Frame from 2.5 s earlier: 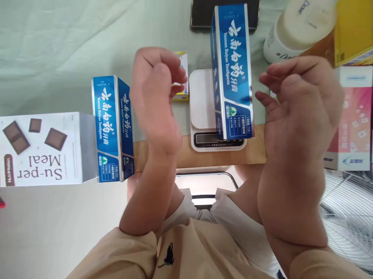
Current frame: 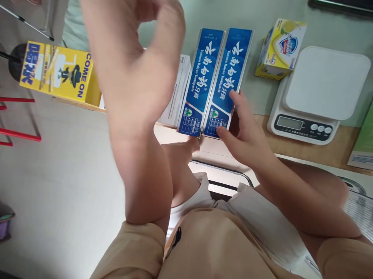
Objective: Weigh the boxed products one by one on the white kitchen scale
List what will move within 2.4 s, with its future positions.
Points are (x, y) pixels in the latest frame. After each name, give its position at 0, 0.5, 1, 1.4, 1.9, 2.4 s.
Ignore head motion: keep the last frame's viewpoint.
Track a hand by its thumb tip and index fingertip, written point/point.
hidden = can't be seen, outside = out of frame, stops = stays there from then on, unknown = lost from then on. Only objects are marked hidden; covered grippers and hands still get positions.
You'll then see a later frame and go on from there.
left hand: outside/(154, 22) (210, 69)/(204, 59) (207, 93)/(209, 76) (205, 98)/(211, 82) stops
right hand: (217, 130)/(228, 93) (191, 140)/(202, 102) (193, 141)/(205, 98) (209, 144)/(219, 97) stops

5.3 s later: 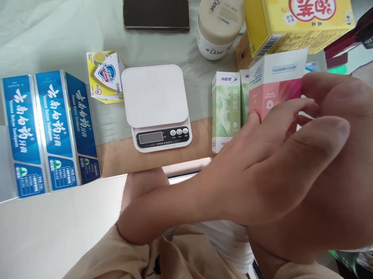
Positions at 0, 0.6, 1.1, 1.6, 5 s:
pink and white toothpaste box: hidden (108, 81) (118, 88) (118, 88) (15, 152)

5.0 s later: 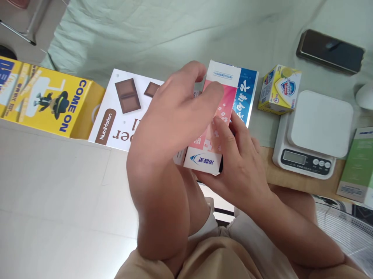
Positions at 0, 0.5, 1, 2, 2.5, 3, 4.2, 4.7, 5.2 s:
pink and white toothpaste box: (212, 116) (212, 118) (214, 120) (219, 112) stops
green and white toothpaste box: (358, 167) (358, 167) (358, 167) outside outside outside (369, 103) (334, 90) (250, 122)
right hand: (190, 164)/(213, 118) (189, 165)/(211, 122) (198, 175)/(221, 122) outside unknown

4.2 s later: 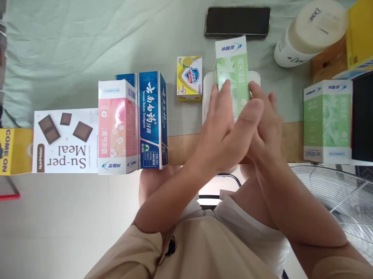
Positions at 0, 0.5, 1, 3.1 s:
green and white toothpaste box: (232, 81) (163, 92) (138, 129) (182, 130)
green and white toothpaste box: (328, 121) (328, 121) (328, 121) (318, 106)
left hand: (254, 93)/(241, 80) (124, 89)/(144, 79) (118, 144)/(116, 122) (328, 136)/(348, 128)
right hand: (241, 117)/(244, 82) (171, 153)/(151, 123) (149, 171)/(141, 134) (325, 132)/(328, 114)

